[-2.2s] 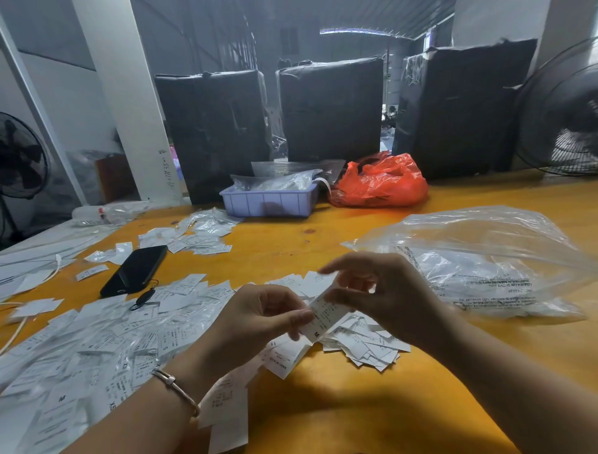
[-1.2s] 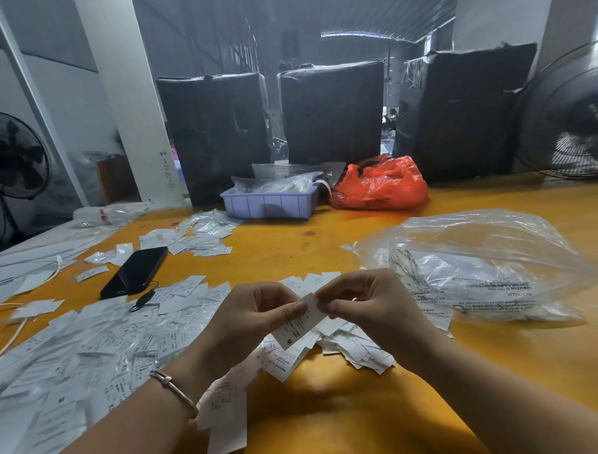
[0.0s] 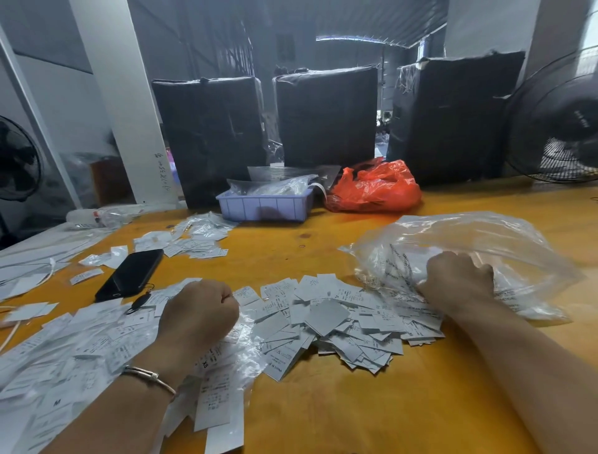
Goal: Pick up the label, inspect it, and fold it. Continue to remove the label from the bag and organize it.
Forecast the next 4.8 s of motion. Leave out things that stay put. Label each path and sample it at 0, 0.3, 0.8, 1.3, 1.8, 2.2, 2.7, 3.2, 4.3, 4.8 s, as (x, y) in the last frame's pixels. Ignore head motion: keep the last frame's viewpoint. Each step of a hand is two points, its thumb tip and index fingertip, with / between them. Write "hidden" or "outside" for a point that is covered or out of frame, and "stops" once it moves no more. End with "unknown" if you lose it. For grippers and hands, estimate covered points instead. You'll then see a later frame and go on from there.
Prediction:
small clear plastic sleeve: hidden hidden (305, 303) (313, 303) (283, 294) (292, 312) (283, 304) (281, 300) (303, 321) (304, 326)
left hand: (220, 298)/(228, 311) (243, 297)/(258, 304) (312, 317)/(313, 277) (304, 318)/(305, 298) (276, 300)/(282, 299) (279, 313)/(289, 311) (281, 307)/(285, 298) (280, 297)/(282, 292) (300, 310)/(298, 285) (306, 319)/(300, 312)
right hand: (424, 279)/(433, 278) (430, 256)/(432, 267) (313, 306)/(313, 321) (320, 300)/(324, 307) (316, 330)/(341, 306) (333, 317)/(348, 312) (342, 291)/(339, 284) (340, 275)/(346, 243) (304, 310)/(308, 314) (336, 265)/(336, 222)

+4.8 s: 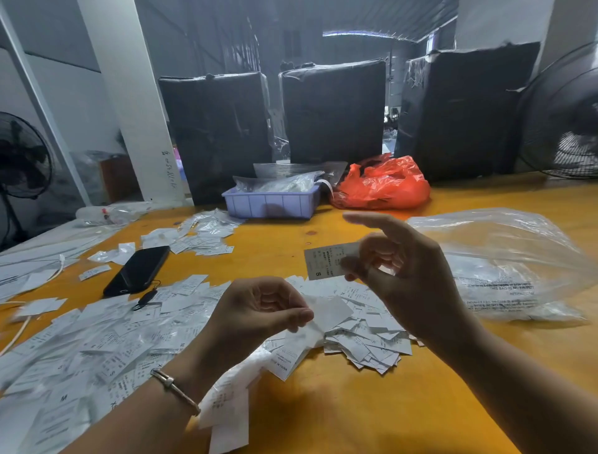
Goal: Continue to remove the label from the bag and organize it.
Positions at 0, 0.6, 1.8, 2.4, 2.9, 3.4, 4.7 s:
white printed label: (331, 261) (330, 273) (322, 302) (327, 322) (328, 323) (315, 328) hidden
small clear plastic sleeve: (309, 325) (306, 325) (309, 327) (320, 333) (325, 333) (314, 331) hidden
left hand: (311, 317)/(305, 310) (311, 317)/(302, 309) (313, 320)/(306, 314) (321, 335)/(320, 332) (323, 338)/(321, 337) (316, 328)/(316, 326) (225, 302)/(236, 312)
right hand: (342, 263)/(342, 219) (340, 272)/(341, 263) (334, 291)/(334, 291) (328, 319)/(323, 306) (331, 313)/(336, 305) (327, 305)/(322, 297) (335, 303)/(331, 304)

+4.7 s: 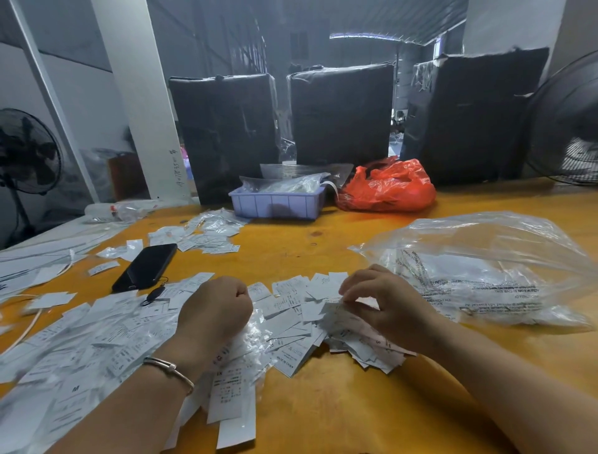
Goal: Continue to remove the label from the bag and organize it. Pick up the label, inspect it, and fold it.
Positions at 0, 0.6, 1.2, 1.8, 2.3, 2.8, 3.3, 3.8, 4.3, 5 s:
white printed label: (336, 316) (317, 303) (314, 308) (310, 307) (313, 301) (318, 307) (371, 263) (345, 310) (349, 295) (355, 276)
small clear plastic sleeve: hidden hidden hidden hidden (343, 286) (334, 288) (312, 304) (319, 297) (318, 309) (314, 293)
left hand: (232, 300)/(243, 310) (320, 300)/(314, 298) (304, 313)/(311, 311) (303, 315)/(313, 310) (316, 312)/(312, 309) (316, 311)/(318, 308) (309, 306)/(312, 295) (317, 307)/(315, 274) (314, 311)/(323, 283) (306, 290)/(309, 290)
right hand: (341, 303)/(338, 304) (328, 307)/(327, 304) (446, 278)/(450, 279) (448, 252)/(441, 247) (343, 301)/(352, 274) (342, 289)/(349, 273) (368, 263)/(374, 263) (324, 287)/(328, 316) (322, 334)/(327, 332) (349, 285)/(333, 250)

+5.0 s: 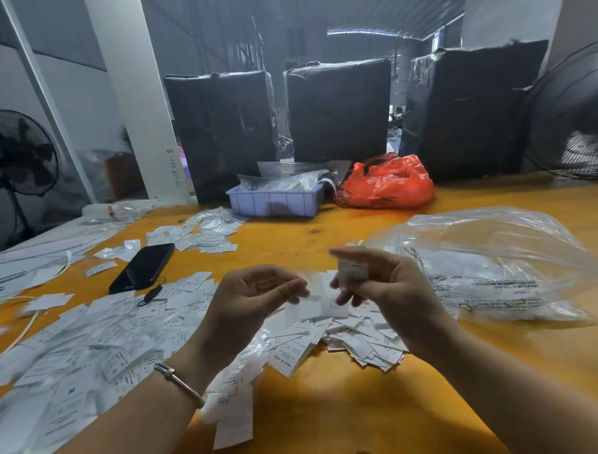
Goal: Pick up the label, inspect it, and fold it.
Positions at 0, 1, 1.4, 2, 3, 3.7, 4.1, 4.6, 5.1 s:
white printed label: (352, 273) (326, 276) (326, 272) (332, 269) (324, 280) (323, 304) (309, 329) (307, 319) (277, 312)
small clear plastic sleeve: (310, 291) (312, 313) (313, 310) (310, 304) (308, 312) (315, 319) (309, 327) (308, 314) (278, 309)
left hand: (302, 289)/(306, 288) (321, 313)/(316, 309) (319, 308)/(313, 307) (315, 303)/(309, 301) (317, 306)/(315, 303) (323, 314)/(323, 312) (318, 313)/(321, 309) (317, 303)/(317, 279) (282, 286)/(286, 299)
right hand: (346, 282)/(330, 247) (337, 278)/(334, 284) (336, 275)/(333, 280) (341, 274)/(339, 274) (335, 283)/(336, 285) (335, 289)/(330, 289) (322, 311)/(306, 303) (327, 297)/(318, 278) (378, 266)/(370, 269)

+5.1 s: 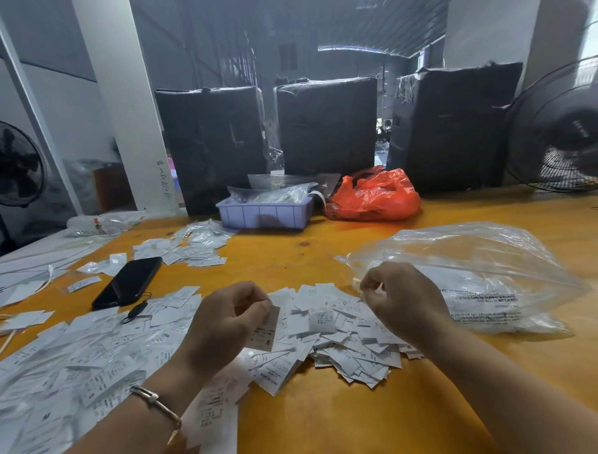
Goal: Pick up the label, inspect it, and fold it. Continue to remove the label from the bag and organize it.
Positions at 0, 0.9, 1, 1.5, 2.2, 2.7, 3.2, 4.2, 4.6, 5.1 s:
white printed label: (321, 319) (321, 319) (321, 319) (321, 319) (320, 323) (327, 315) (331, 305) (341, 281) (338, 268) (320, 284)
small clear plastic sleeve: hidden hidden hidden (338, 296) (292, 325) (295, 322) (294, 320) (298, 320) (293, 324) (301, 327)
left hand: (269, 301)/(272, 314) (237, 316)/(254, 314) (244, 316)/(262, 316) (277, 308)/(286, 298) (286, 321)/(284, 318) (291, 319)/(294, 314) (294, 317)/(289, 313) (293, 318)/(287, 312) (290, 315)/(293, 310) (300, 327)/(298, 315)
right hand: (364, 281)/(357, 283) (429, 282)/(426, 281) (430, 284)/(426, 283) (348, 287)/(344, 286) (310, 331)/(310, 309) (332, 302)/(322, 303) (298, 330)/(300, 320) (340, 292)/(342, 249) (343, 277)/(344, 255) (321, 286)/(320, 258)

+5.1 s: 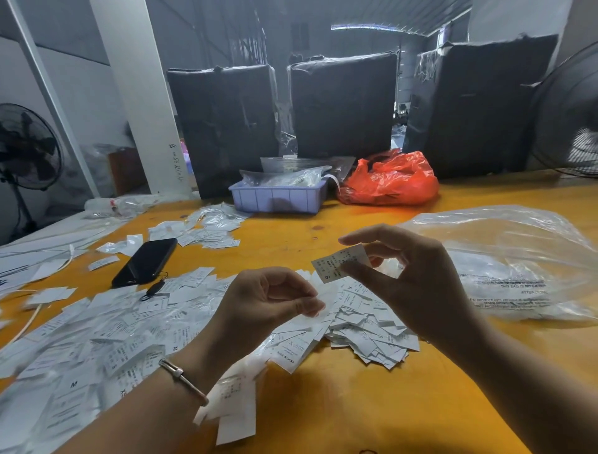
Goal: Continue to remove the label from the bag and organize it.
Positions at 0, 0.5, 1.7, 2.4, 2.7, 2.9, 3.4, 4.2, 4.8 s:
white printed label: (340, 264) (346, 263) (339, 288) hidden hidden hidden (348, 263) (333, 295) (322, 311)
left hand: (319, 307)/(315, 295) (320, 309)/(317, 298) (316, 300)/(316, 296) (313, 289)/(317, 291) (326, 312)/(323, 310) (326, 311)/(325, 311) (322, 311)/(317, 305) (325, 315)/(324, 313) (324, 309)/(325, 309)
right hand: (342, 266)/(341, 237) (348, 262)/(350, 251) (354, 279)/(348, 280) (330, 294)/(325, 289) (327, 299)/(332, 304) (328, 300)/(330, 300) (348, 272)/(349, 250) (338, 287)/(336, 288) (338, 295)/(330, 294)

